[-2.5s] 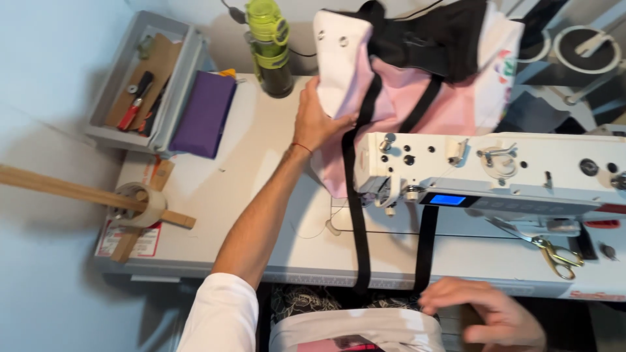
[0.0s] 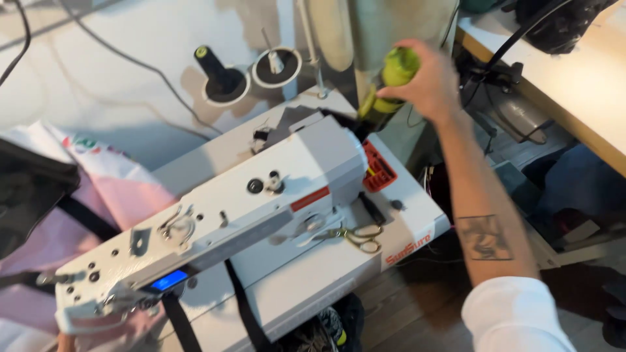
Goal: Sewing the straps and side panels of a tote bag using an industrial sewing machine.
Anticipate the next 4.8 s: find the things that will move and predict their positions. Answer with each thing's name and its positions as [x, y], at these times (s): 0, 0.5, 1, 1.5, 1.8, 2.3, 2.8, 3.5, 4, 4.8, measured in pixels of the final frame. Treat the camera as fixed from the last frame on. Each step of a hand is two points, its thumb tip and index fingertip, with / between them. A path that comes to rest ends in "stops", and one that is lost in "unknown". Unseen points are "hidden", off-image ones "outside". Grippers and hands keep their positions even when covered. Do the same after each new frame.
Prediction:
pink, white and black tote bag with straps: hidden hidden [53, 308] [59, 323] [21, 348] [26, 339] [57, 312] [56, 307] [71, 296] [52, 318]
green water bottle: [387, 90] [335, 88] [293, 119] [294, 114] [290, 103] stops
right hand: [380, 95]/[401, 47] [330, 95]/[336, 49] [285, 121]/[270, 82] [290, 116]/[275, 80] [263, 100]/[256, 42] outside [206, 333]/[201, 308] [197, 332]/[184, 315] [194, 318]/[198, 295] [191, 339]/[190, 321]

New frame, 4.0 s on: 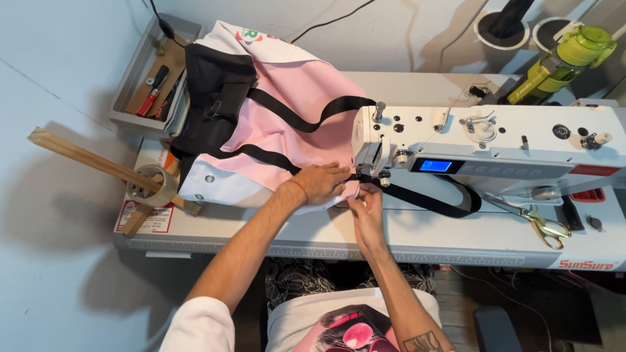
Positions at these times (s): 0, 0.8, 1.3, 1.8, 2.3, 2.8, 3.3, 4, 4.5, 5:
pink, white and black tote bag with straps: [266, 119] [254, 126] [257, 124] [256, 128] [247, 132] [249, 133] [255, 129] [256, 128] stops
gold-handled scissors: [534, 219] [534, 219] [534, 219] [534, 219] [527, 217] [525, 229] [429, 258] [380, 196] [413, 222] [483, 214]
left hand: [344, 188]/[348, 174] [342, 204]/[346, 178] [349, 201]/[346, 179] [349, 186]/[348, 182] [342, 184]/[345, 179] [349, 181]/[347, 177] [353, 177]/[348, 175] [347, 183]/[347, 178] [356, 189]/[355, 181] [467, 334]/[471, 334]
right hand: [352, 199]/[361, 183] [350, 213]/[353, 198] [361, 187]/[367, 188] [396, 202]/[392, 201] [550, 233]/[545, 219] [540, 250]/[546, 223] [448, 270]/[424, 283] [391, 202]/[384, 227] [423, 240]/[423, 252] [495, 250]/[505, 235]

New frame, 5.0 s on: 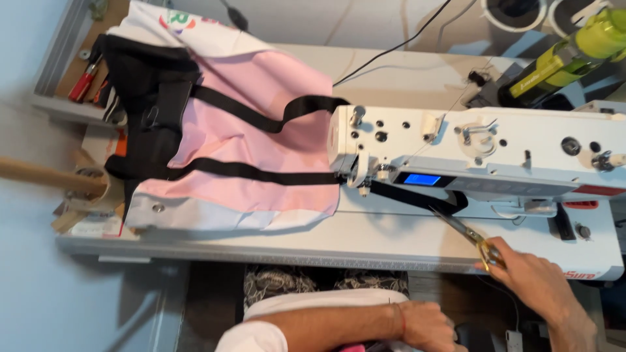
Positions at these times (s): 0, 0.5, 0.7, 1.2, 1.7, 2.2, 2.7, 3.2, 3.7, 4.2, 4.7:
gold-handled scissors: [473, 238] [486, 242] [470, 236] stops
left hand: [442, 350]/[447, 349] [369, 253]/[362, 243] [336, 223]/[328, 209] [328, 221]/[324, 209] [326, 216]/[328, 188] [327, 213]/[328, 191] [332, 221]/[329, 193] [334, 222]/[329, 194] [334, 223]/[329, 192] [334, 223]/[328, 190] [336, 217]/[328, 185]
right hand: [482, 270]/[495, 254] [511, 261]/[517, 235] [495, 256]/[498, 229] [339, 227]/[342, 192] [327, 221]/[344, 185] [328, 223]/[336, 194] [340, 229]/[347, 204] [449, 253]/[467, 238] [446, 246]/[477, 223] [461, 240]/[494, 220] [458, 238]/[495, 217]

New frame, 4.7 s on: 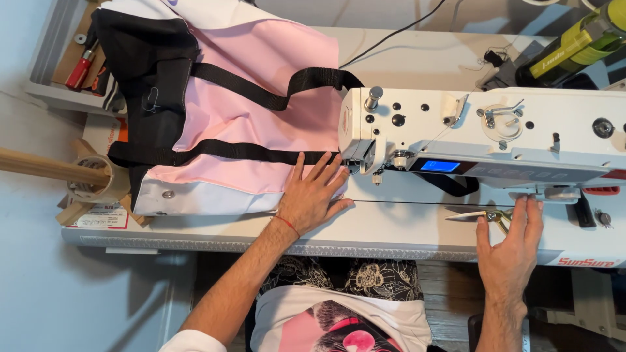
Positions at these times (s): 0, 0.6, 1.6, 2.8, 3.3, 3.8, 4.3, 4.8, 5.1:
left hand: [352, 203]/[342, 170] [351, 202]/[342, 170] [353, 212]/[344, 174] [356, 223]/[343, 181] stops
right hand: [479, 221]/[520, 198] [478, 224]/[511, 201] [480, 221]/[499, 202] [482, 221]/[510, 199] [480, 222]/[523, 199] [479, 225]/[519, 201] [478, 225]/[500, 202] stops

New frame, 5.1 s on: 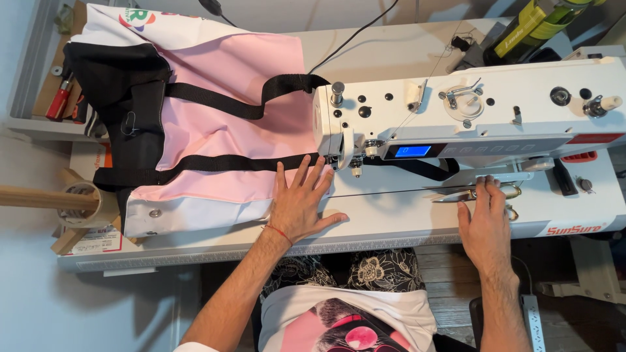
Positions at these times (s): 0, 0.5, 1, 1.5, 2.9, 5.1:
left hand: [347, 219]/[326, 171] [346, 224]/[327, 175] [345, 227]/[326, 178] [345, 227]/[326, 179] [345, 216]/[327, 169] [338, 189]/[319, 159]
right hand: [460, 207]/[480, 181] [459, 207]/[481, 181] [459, 206]/[481, 180] [460, 202]/[499, 174] [456, 204]/[498, 174] unknown

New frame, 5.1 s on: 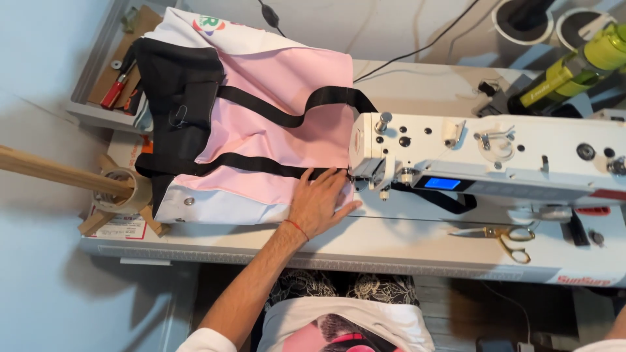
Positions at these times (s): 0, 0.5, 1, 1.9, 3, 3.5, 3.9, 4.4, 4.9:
pink, white and black tote bag with straps: [243, 122] [243, 123] [242, 122] [230, 121] [233, 125] stops
gold-handled scissors: [497, 234] [497, 234] [497, 234] [485, 231] [336, 226] [328, 222] [328, 219] [334, 210] [332, 210]
left hand: [358, 205]/[342, 174] [353, 202]/[348, 169] [349, 197]/[343, 163] [346, 176]/[346, 158] [301, 134]/[309, 152] [307, 140]/[315, 152] [310, 150]/[306, 166] [311, 153]/[305, 171] [315, 156]/[305, 173]

